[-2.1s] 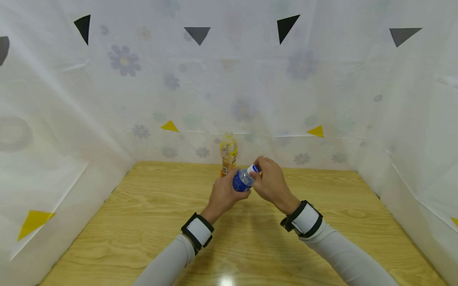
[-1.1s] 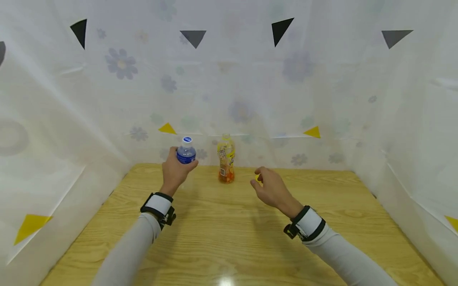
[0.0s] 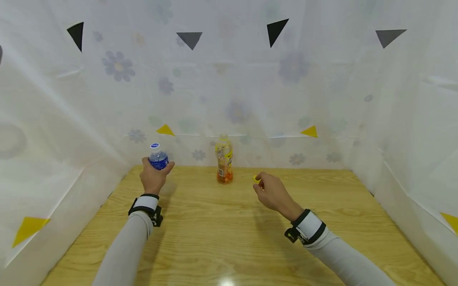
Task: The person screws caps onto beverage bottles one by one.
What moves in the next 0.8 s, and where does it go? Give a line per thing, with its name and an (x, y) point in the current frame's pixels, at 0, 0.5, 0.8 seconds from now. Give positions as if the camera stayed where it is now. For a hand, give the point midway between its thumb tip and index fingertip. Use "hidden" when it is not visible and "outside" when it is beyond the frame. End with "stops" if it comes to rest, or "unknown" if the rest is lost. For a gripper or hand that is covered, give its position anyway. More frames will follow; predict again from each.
left hand: (164, 160) (154, 131) (194, 117)

